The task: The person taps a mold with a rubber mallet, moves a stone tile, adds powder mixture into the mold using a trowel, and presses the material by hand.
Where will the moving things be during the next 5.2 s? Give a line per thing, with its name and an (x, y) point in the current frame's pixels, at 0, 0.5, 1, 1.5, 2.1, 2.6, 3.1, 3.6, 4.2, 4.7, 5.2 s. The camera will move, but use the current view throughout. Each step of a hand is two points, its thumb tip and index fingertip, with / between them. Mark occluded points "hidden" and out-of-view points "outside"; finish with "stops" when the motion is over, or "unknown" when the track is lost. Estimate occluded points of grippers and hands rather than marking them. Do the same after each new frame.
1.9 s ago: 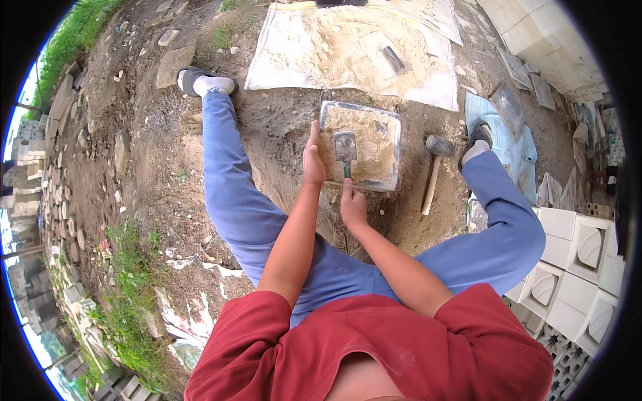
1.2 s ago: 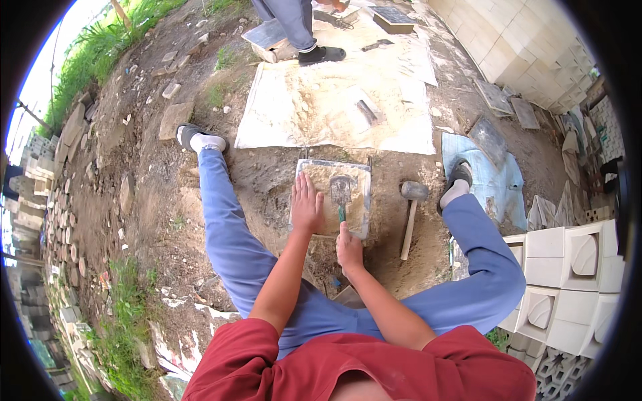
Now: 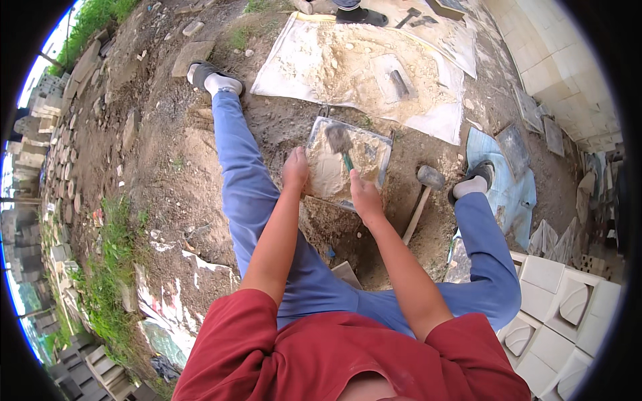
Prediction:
small green-handled trowel: (343, 149) (336, 156) (337, 149) (344, 154) (344, 165) (343, 166) (342, 170) (325, 179) stops
left hand: (299, 147)/(297, 148) (293, 141)/(301, 153) (291, 143)/(303, 147) (292, 143)/(305, 142) (288, 143)/(303, 148) (289, 143)/(305, 147) (288, 144)/(305, 147) (299, 143)/(308, 145) (304, 149)/(308, 142) (305, 151)/(305, 138) (303, 153)/(303, 140)
right hand: (351, 170)/(352, 194) (345, 170)/(356, 189) (351, 164)/(364, 183) (362, 158)/(379, 175) (362, 169)/(383, 184) (359, 172)/(381, 189) (357, 182)/(377, 197) (336, 200)/(336, 224) (330, 204)/(324, 229) (327, 202)/(321, 228) (331, 202)/(330, 227)

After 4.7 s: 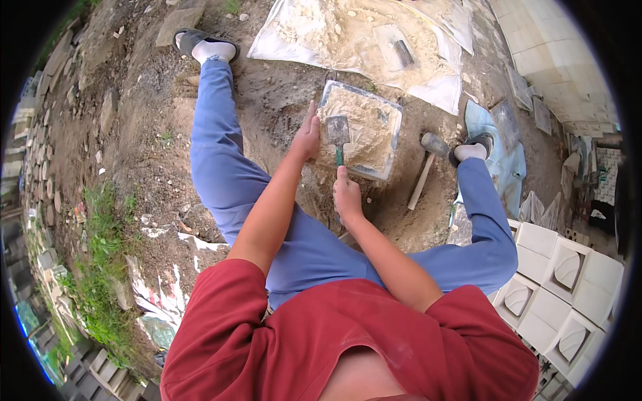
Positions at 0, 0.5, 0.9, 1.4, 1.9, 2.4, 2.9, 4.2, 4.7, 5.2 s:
small green-handled trowel: (339, 142) (340, 147) (345, 143) (334, 145) (333, 149) (380, 131) (390, 137) (399, 166) stops
rubber mallet with wooden handle: (426, 164) (426, 164) (426, 164) (426, 164) (426, 164) (426, 164) (426, 164) (426, 164) (423, 163) (425, 142)
left hand: (317, 116)/(314, 104) (315, 118)/(312, 105) (317, 117)/(314, 103) (315, 119)/(313, 104) (314, 120)/(312, 104) (339, 125)/(326, 103) (365, 136)/(355, 111) (392, 134)/(391, 108) (375, 133)/(376, 111) (365, 133)/(360, 107)
right hand: (342, 168)/(335, 195) (345, 168)/(345, 193) (343, 166)/(338, 191) (340, 168)/(334, 194) (340, 169)/(334, 195) (380, 156)/(375, 181) (391, 159)/(385, 183) (416, 161)/(426, 157) (418, 165)/(427, 161) (426, 137)/(421, 145)

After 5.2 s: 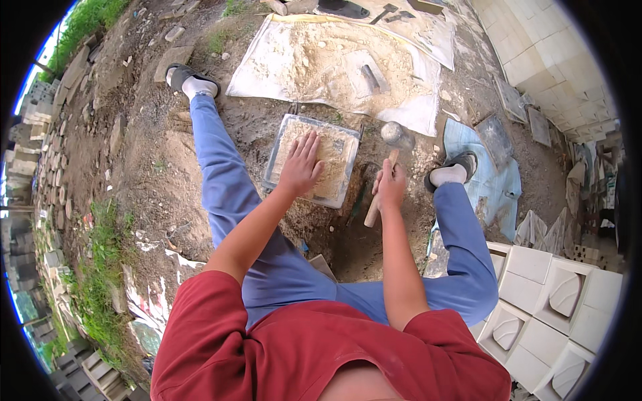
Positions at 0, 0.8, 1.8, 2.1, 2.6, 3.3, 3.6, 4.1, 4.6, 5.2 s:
rubber mallet with wooden handle: (388, 166) (400, 200) (387, 206) stops
flat rectangular plastering trowel: (365, 74) (365, 74) (365, 74) (365, 74) (364, 70) (369, 161) (336, 168) (335, 173) (338, 162) (341, 166)
left hand: (323, 162)/(317, 136) (321, 150)/(320, 130) (323, 148)/(315, 125) (322, 146)/(314, 125) (321, 146)/(315, 127) (290, 136)/(291, 124) (269, 139)/(278, 139) (290, 141)/(286, 149) (297, 141)/(287, 154) (283, 138)/(284, 153)
right hand: (388, 161)/(384, 170) (396, 192)/(394, 199) (371, 143)/(376, 140) (366, 86)/(379, 77) (371, 72)/(381, 72) (377, 158)/(391, 167) (337, 174)/(355, 174) (344, 169)/(358, 172) (348, 160)/(361, 164) (348, 161)/(360, 166)

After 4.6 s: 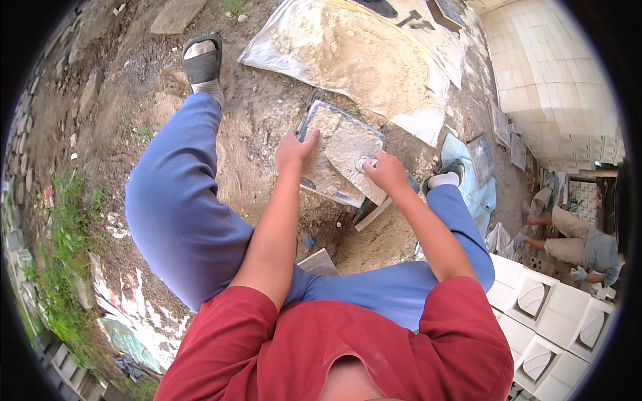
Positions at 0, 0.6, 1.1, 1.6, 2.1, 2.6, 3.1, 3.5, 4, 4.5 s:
flat rectangular plastering trowel: (358, 160) (358, 165) (357, 162) (357, 161) (356, 161) (356, 161) (355, 161) (355, 161) (389, 170) (367, 174)
left hand: (317, 130)/(297, 141) (302, 124)/(295, 139) (300, 124)/(295, 138) (300, 123)/(295, 139) (300, 124)/(295, 139) (299, 124)/(294, 140) (299, 124)/(294, 140) (300, 125)/(292, 139) (355, 151)/(353, 126) (325, 146)/(323, 122)

